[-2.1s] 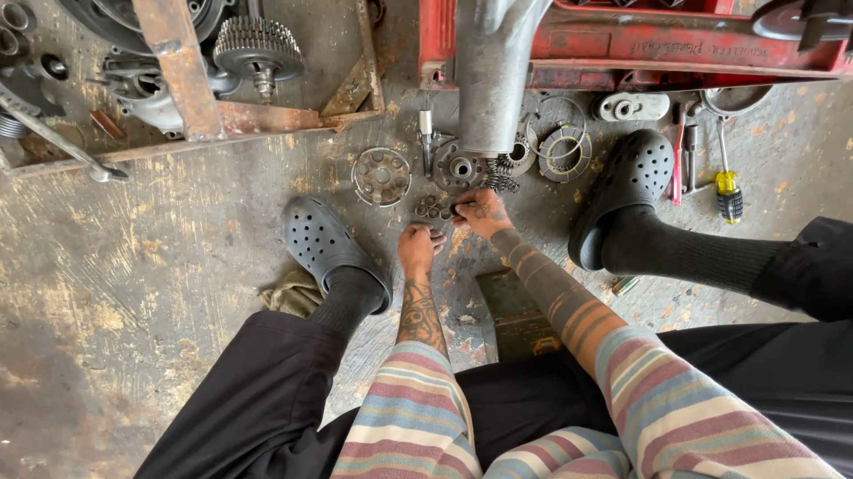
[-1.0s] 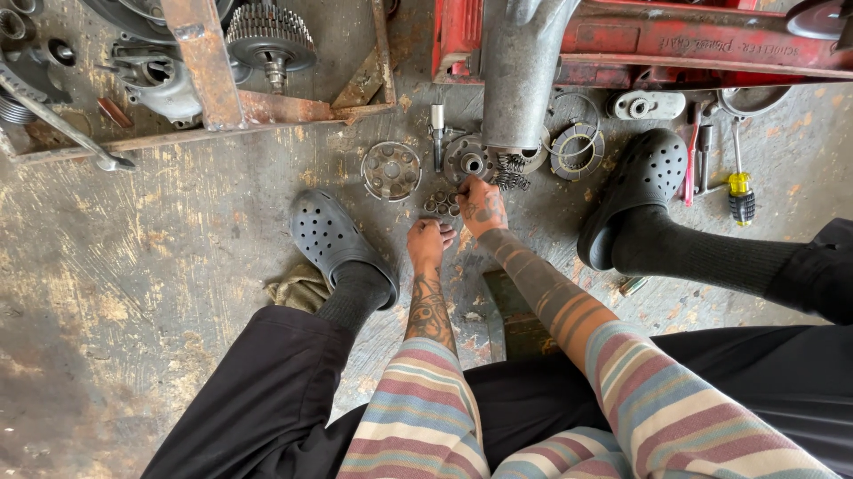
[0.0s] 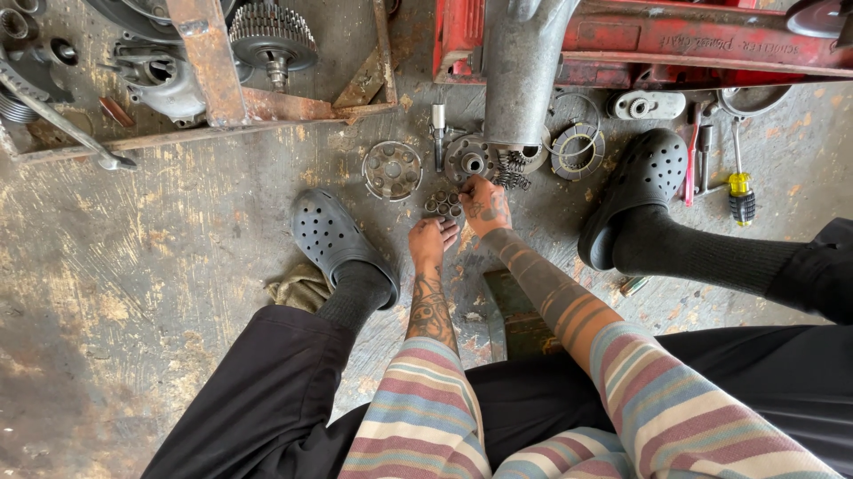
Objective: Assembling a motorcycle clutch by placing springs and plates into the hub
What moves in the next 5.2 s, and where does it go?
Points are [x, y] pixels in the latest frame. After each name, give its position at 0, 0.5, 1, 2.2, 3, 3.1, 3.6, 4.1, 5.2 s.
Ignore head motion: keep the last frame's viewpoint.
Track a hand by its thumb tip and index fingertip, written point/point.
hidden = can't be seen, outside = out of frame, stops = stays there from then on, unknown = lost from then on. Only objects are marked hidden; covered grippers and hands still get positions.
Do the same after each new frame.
small metal spring cup: [462, 196] [462, 199] [434, 202] stops
left hand: [438, 227]/[442, 217] [438, 229]/[442, 218] [435, 227]/[438, 217] [465, 241]/[457, 246] [392, 292]/[366, 274] [370, 307]/[338, 280] [308, 301]/[299, 275] [314, 306]/[311, 275] [307, 298]/[300, 263]
right hand: [462, 195]/[464, 193] [460, 199]/[461, 196] [483, 194]/[486, 197] [479, 232]/[469, 210] [396, 291]/[384, 268] [396, 274]/[390, 252] [430, 196]/[427, 189] [415, 168]/[424, 167] [427, 168]/[432, 164]

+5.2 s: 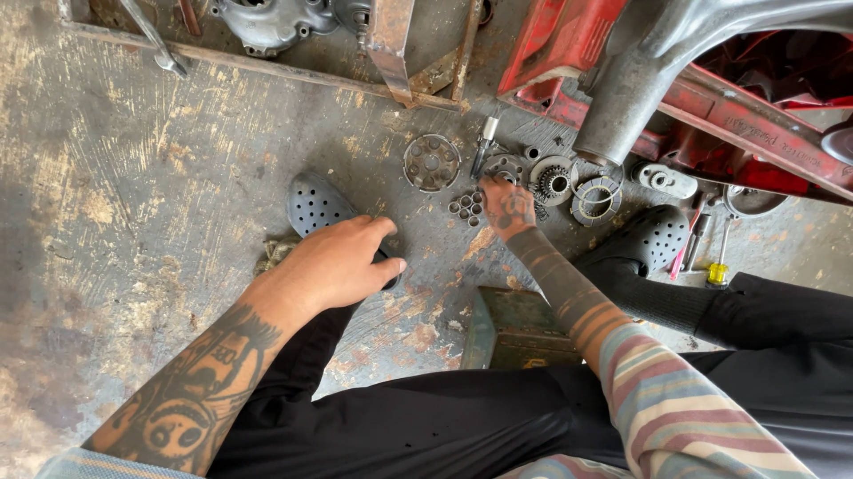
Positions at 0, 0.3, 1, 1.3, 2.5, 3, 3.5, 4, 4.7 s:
left hand: [395, 263]/[387, 233] [404, 263]/[392, 233] [423, 247]/[395, 213] [409, 246]/[384, 215] [401, 248]/[379, 215] [387, 249]/[368, 218] [452, 265]/[443, 249] [477, 264]/[465, 240] [505, 240]/[494, 237]
right hand: [480, 191]/[483, 188] [495, 225]/[498, 221] [479, 254]/[476, 241] [477, 254]/[476, 235] [484, 243]/[487, 223] [515, 224]/[518, 204] [510, 210]/[509, 198] [529, 216]/[523, 214] [557, 213]/[556, 212]

